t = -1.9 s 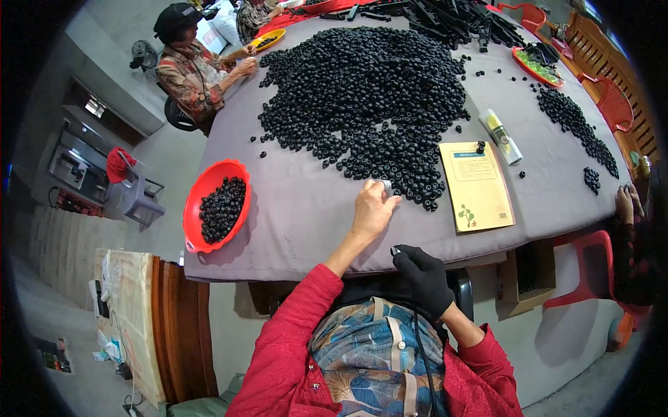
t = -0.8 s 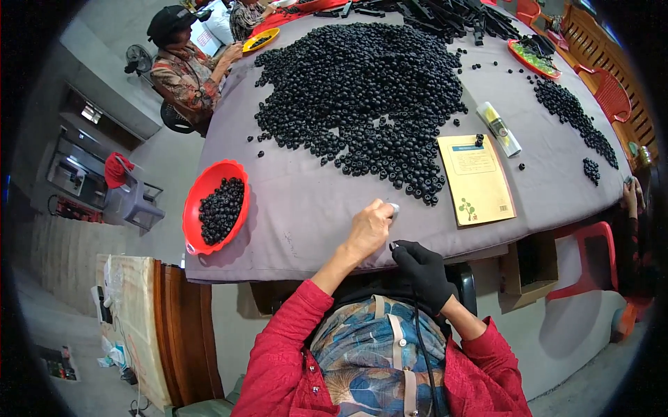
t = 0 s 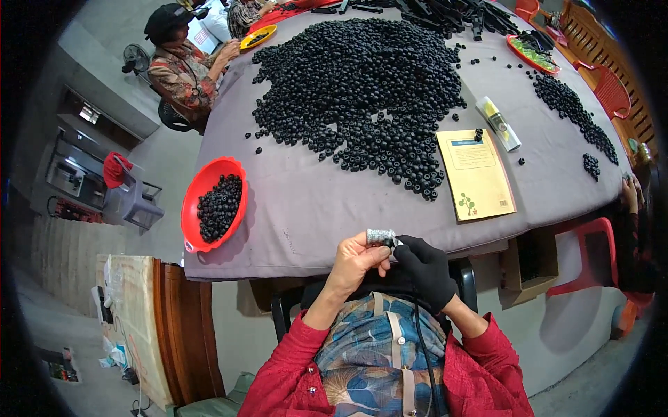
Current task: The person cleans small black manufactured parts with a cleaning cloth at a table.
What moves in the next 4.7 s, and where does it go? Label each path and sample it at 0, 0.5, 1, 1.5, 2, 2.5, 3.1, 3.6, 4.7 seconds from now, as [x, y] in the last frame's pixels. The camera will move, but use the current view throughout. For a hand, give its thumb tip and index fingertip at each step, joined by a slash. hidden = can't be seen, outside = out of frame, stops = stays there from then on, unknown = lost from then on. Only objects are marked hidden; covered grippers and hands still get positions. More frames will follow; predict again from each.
small metal trimming knife: [396, 243] [403, 245] [392, 260] [390, 259] [390, 257] [389, 255] stops
right hand: [401, 251]/[396, 241] [405, 256]/[400, 243] [393, 272]/[393, 250] [392, 273]/[390, 251] [392, 272]/[390, 250] [394, 267]/[388, 249] stops

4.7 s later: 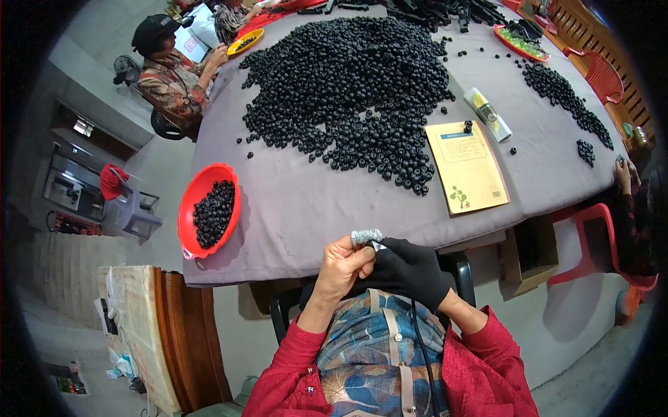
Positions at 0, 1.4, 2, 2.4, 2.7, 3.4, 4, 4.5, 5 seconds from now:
small metal trimming knife: [378, 247] [391, 234] [393, 232] [404, 224] [408, 232] [405, 239] [408, 232] [384, 249] [382, 250]
small black ring-shaped part: hidden hidden [392, 177] [388, 209] [393, 225] [390, 247] [392, 244] [375, 239] [374, 242]
left hand: [370, 247]/[376, 237] [382, 188]/[376, 178] [392, 183]/[385, 176] [389, 208]/[392, 208] [389, 224]/[390, 223] [389, 247]/[395, 245] [388, 248]/[393, 243] [372, 243]/[378, 230] [372, 245]/[379, 233]
right hand: [383, 261]/[378, 249] [395, 243]/[392, 232] [395, 243]/[393, 231] [403, 235]/[402, 224] [397, 239]/[401, 220] [390, 254]/[394, 227] [396, 243]/[396, 224] [388, 261]/[385, 239] [387, 263]/[383, 240]

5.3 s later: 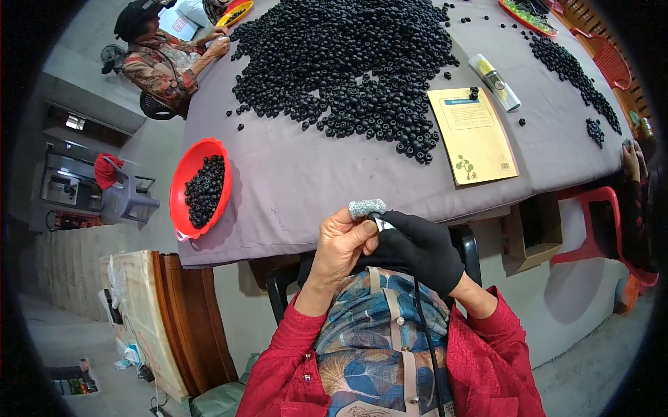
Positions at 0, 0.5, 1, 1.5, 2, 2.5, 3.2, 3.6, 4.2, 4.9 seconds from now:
small metal trimming knife: [383, 225] [383, 225] [383, 225] [383, 224] [384, 221] [404, 210] [401, 208] [418, 200] stops
small black ring-shaped part: [374, 216] [374, 218] [374, 219] [374, 219] [374, 215] [384, 224] [190, 197] hidden hidden hidden
left hand: [373, 220]/[379, 207] [374, 222]/[381, 209] [375, 222]/[383, 212] [376, 222]/[383, 212] [373, 218]/[380, 207] [388, 226]/[395, 218] [197, 195]/[191, 187] [348, 177]/[347, 167] [404, 154]/[402, 141] [377, 166]/[380, 162]
right hand: [390, 239]/[384, 215] [389, 239]/[384, 216] [388, 239]/[383, 219] [386, 237]/[382, 228] [389, 234]/[384, 218] [383, 246]/[379, 213] [390, 213]/[386, 205] [403, 204]/[400, 196] stops

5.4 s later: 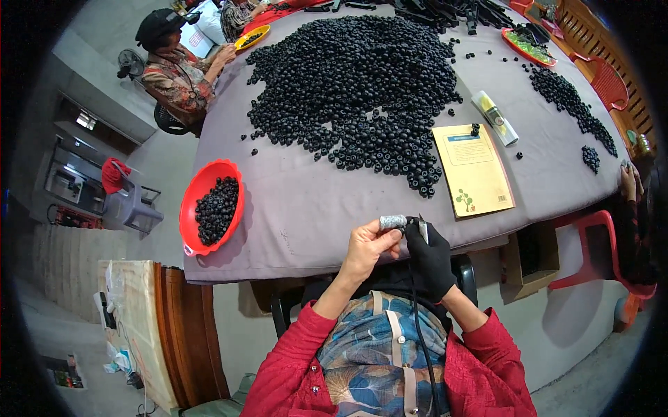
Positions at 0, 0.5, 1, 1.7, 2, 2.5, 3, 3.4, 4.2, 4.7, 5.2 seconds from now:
small metal trimming knife: [423, 229] [422, 230] [425, 228] [418, 234] [415, 236] [421, 232] [416, 228] [413, 230] [398, 246] [393, 249] [392, 249]
small black ring-shaped part: [401, 229] [406, 240] [403, 241] [399, 240] [398, 237] [402, 238] [398, 239] [399, 248] [385, 237] stops
left hand: [399, 232]/[402, 226] [407, 244]/[409, 244] [401, 240]/[404, 239] [393, 235]/[396, 237] [393, 234]/[395, 234] [401, 239]/[402, 235] [396, 242]/[401, 236] [405, 250]/[409, 249] [383, 241]/[389, 229] stops
right hand: [411, 231]/[407, 224] [413, 230]/[405, 229] [413, 230]/[403, 228] [405, 237]/[404, 221] [403, 238]/[404, 220] [407, 237]/[410, 219] [406, 232]/[408, 218] [403, 234]/[401, 223] [398, 257]/[397, 236] [394, 264]/[392, 241] [395, 262]/[392, 240]

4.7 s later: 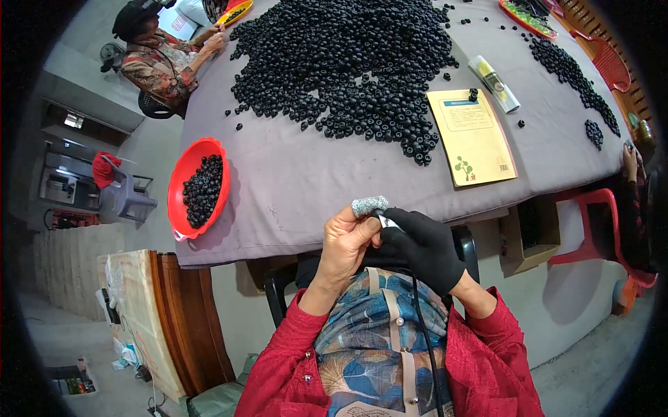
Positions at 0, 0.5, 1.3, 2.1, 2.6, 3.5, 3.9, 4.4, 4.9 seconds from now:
small metal trimming knife: [387, 222] [386, 222] [385, 218] [384, 218] [383, 218] [381, 216] [382, 215] [383, 212] [394, 199]
left hand: [377, 218]/[381, 201] [376, 218]/[381, 202] [379, 218]/[384, 206] [378, 219]/[384, 206] [376, 219]/[382, 204] [377, 218]/[381, 203] [376, 217]/[380, 202] [376, 213]/[381, 198] [383, 216]/[389, 213]
right hand: [389, 238]/[386, 213] [390, 236]/[387, 212] [389, 235]/[386, 214] [388, 230]/[383, 220] [386, 230]/[381, 218] [384, 231]/[380, 214] [386, 224]/[381, 218] [390, 221]/[383, 209] [381, 218]/[375, 203]

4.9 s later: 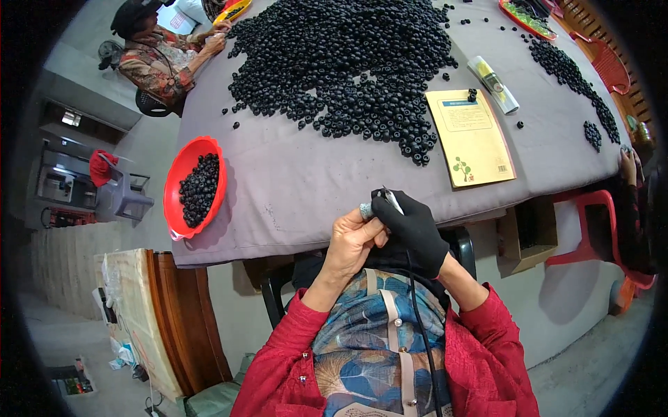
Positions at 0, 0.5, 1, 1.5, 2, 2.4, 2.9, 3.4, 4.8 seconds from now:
small metal trimming knife: [392, 201] [405, 202] [420, 199] [444, 198] [434, 198] [434, 193] [407, 207] [402, 210] [384, 227]
small black ring-shaped part: [377, 216] [230, 188] hidden hidden hidden hidden hidden hidden hidden
small black ring-shaped part: hidden hidden hidden hidden [410, 162] [400, 186] [389, 215] [387, 222] [371, 217]
left hand: [382, 218]/[388, 215] [232, 189]/[228, 179] [299, 178]/[298, 166] [429, 171]/[424, 165] [417, 181]/[414, 175] [397, 191]/[401, 188] [387, 214]/[393, 220] [385, 226]/[389, 226] [368, 220]/[375, 209]
right hand: [379, 220]/[374, 205] [391, 207]/[387, 201] [405, 198]/[400, 191] [431, 194]/[422, 186] [419, 197]/[413, 189] [420, 195]/[417, 187] [394, 214]/[390, 202] [390, 216]/[381, 209] [383, 242]/[381, 215]

